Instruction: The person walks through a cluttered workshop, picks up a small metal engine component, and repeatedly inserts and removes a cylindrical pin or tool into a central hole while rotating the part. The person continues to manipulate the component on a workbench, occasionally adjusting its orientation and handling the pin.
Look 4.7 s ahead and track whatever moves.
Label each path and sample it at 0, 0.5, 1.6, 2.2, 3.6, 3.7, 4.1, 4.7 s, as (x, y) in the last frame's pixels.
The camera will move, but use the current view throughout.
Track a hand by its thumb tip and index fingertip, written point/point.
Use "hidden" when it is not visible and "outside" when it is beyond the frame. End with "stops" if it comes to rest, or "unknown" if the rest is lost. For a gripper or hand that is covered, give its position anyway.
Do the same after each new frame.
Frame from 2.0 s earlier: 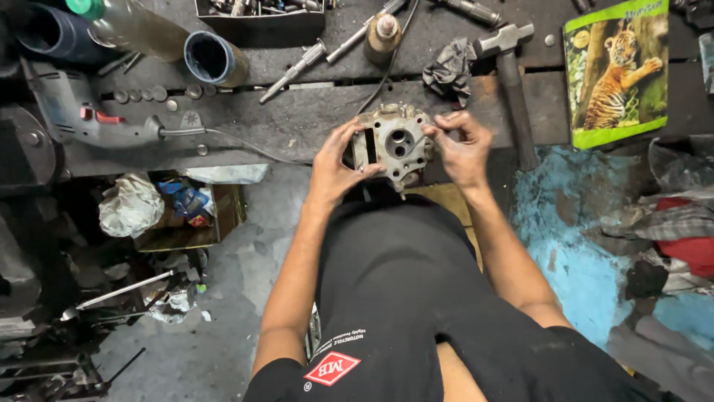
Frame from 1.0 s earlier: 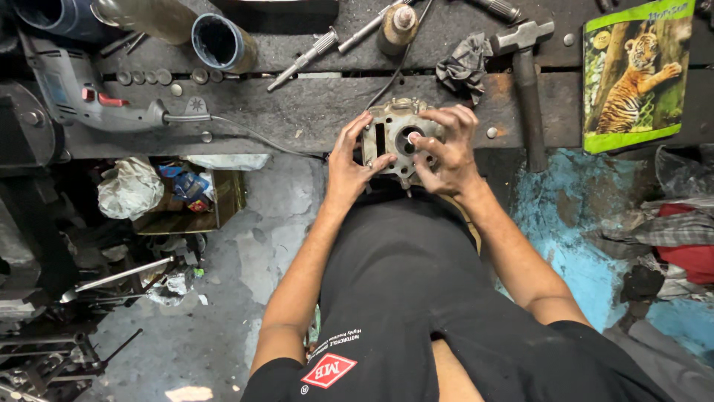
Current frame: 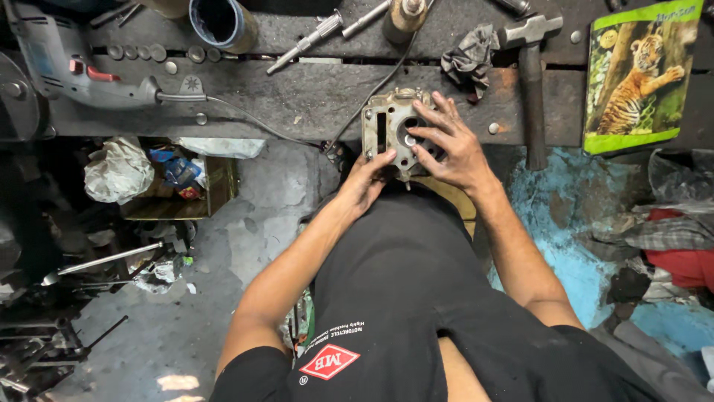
right hand: (415, 149)/(412, 134) (414, 146)/(413, 135) (415, 148)/(419, 131) (527, 95)/(540, 79) (422, 156)/(422, 141) (422, 155)/(420, 142) (420, 155)/(417, 144) (420, 149)/(420, 136)

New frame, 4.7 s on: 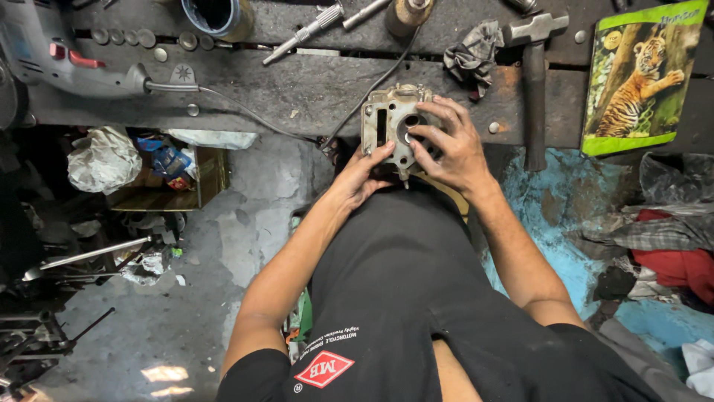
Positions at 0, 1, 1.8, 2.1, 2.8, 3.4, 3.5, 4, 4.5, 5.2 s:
thin steel engine valve: (411, 136) (410, 135) (630, 63) (427, 118) (417, 127) (410, 131) stops
right hand: (414, 145)/(415, 132) (413, 142)/(416, 129) (654, 56)/(675, 29) (433, 112)/(446, 107) (418, 140)/(422, 132) (414, 142)/(415, 133) (411, 144)/(411, 135) (414, 140)/(420, 124) (416, 138)/(423, 123) (416, 138)/(425, 120)

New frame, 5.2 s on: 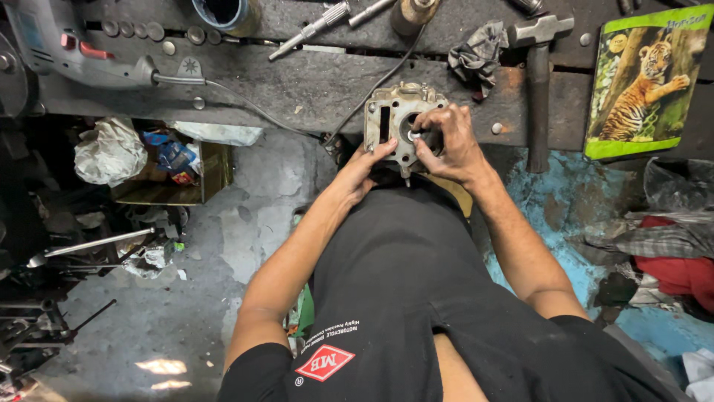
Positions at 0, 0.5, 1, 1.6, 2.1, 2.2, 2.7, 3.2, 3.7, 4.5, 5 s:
metal engine cylinder head: (406, 126) (405, 126) (407, 128) (405, 135) (427, 189) (429, 195) (422, 198) (401, 163) (423, 125) (419, 124) (411, 122)
thin steel engine valve: (414, 134) (414, 134) hidden hidden hidden hidden hidden hidden hidden (437, 120) (429, 122)
left hand: (391, 142)/(396, 136) (391, 143)/(395, 133) (393, 148)/(380, 137) (385, 178)/(378, 101) (413, 242)/(380, 143) (416, 247)/(383, 149) (411, 260)/(380, 184) (396, 214)/(360, 143) (402, 176)/(389, 98) (409, 153)/(399, 138) (407, 150)/(393, 131)
right hand: (420, 142)/(429, 125) (418, 148)/(415, 130) (687, 132)/(712, 125) (433, 168)/(438, 151) (478, 231)/(479, 206) (482, 235)/(480, 211) (470, 234)/(473, 209) (448, 185)/(454, 168) (482, 151)/(492, 136) (445, 115)/(458, 113) (433, 136)/(434, 126)

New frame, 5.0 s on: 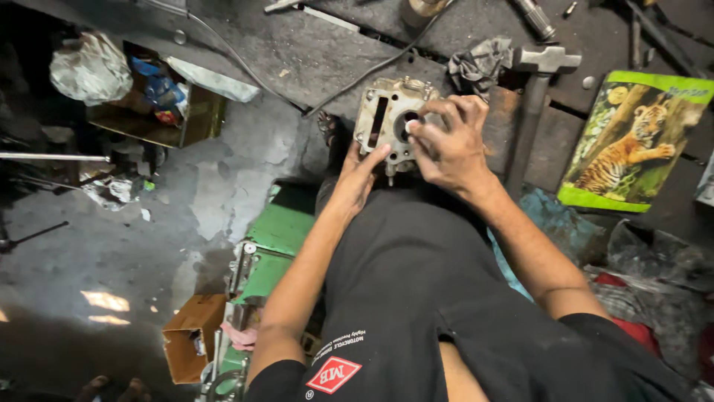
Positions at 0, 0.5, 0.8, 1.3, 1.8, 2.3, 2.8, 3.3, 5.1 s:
thin steel engine valve: (412, 126) (409, 132) (409, 134) (407, 137) (406, 135) (407, 136) (408, 136) (408, 135) (675, 78)
left hand: (386, 150)/(380, 127) (391, 145)/(382, 124) (390, 147)/(383, 127) (388, 146)/(385, 131) (387, 145)/(385, 135) (388, 145)/(386, 137) (390, 145)/(391, 134) (391, 144)/(391, 131) (396, 139)/(397, 122)
right hand: (413, 142)/(415, 132) (417, 150)/(412, 133) (411, 149)/(410, 136) (407, 152)/(408, 138) (407, 147)/(411, 130) (408, 146)/(412, 131) (409, 144)/(414, 131) (409, 142)/(413, 129) (695, 99)/(704, 69)

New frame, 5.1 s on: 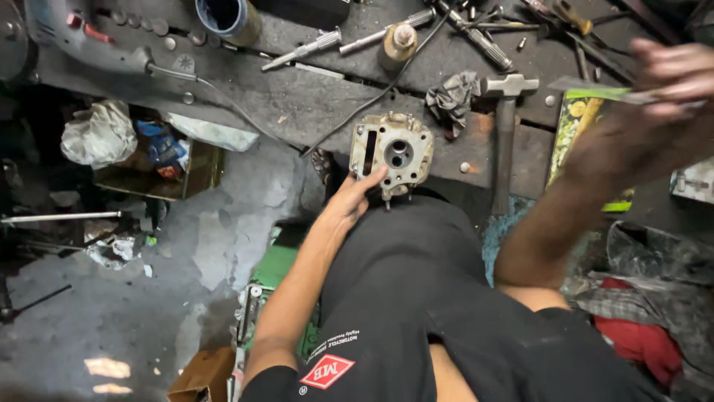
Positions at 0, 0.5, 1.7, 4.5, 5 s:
metal engine cylinder head: (392, 153) (391, 153) (393, 144) (380, 99) (401, 102)
thin steel engine valve: (608, 94) (412, 148) (402, 153) hidden hidden
left hand: (385, 170)/(384, 155) (386, 170)/(385, 155) (390, 163)/(392, 145) (402, 115)/(385, 104) (407, 130)/(385, 120)
right hand: (627, 108)/(629, 84) (413, 140)/(425, 137) (406, 163)/(405, 152) unknown

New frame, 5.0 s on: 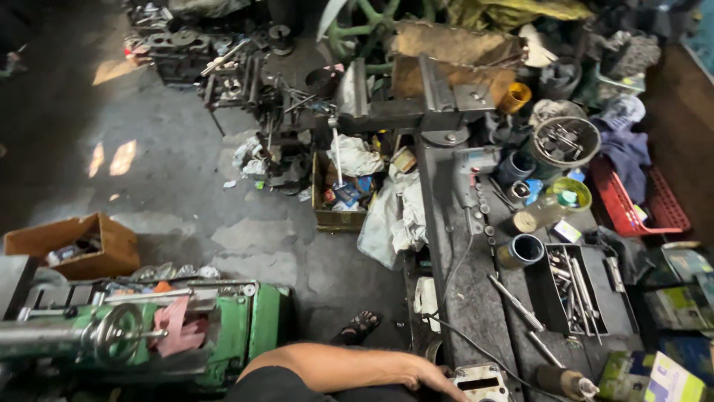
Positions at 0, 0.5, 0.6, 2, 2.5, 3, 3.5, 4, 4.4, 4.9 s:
metal engine cylinder head: (480, 386) (483, 396) (483, 398) outside outside outside outside outside stops
left hand: (467, 400)/(450, 376) outside outside outside outside outside outside outside outside outside

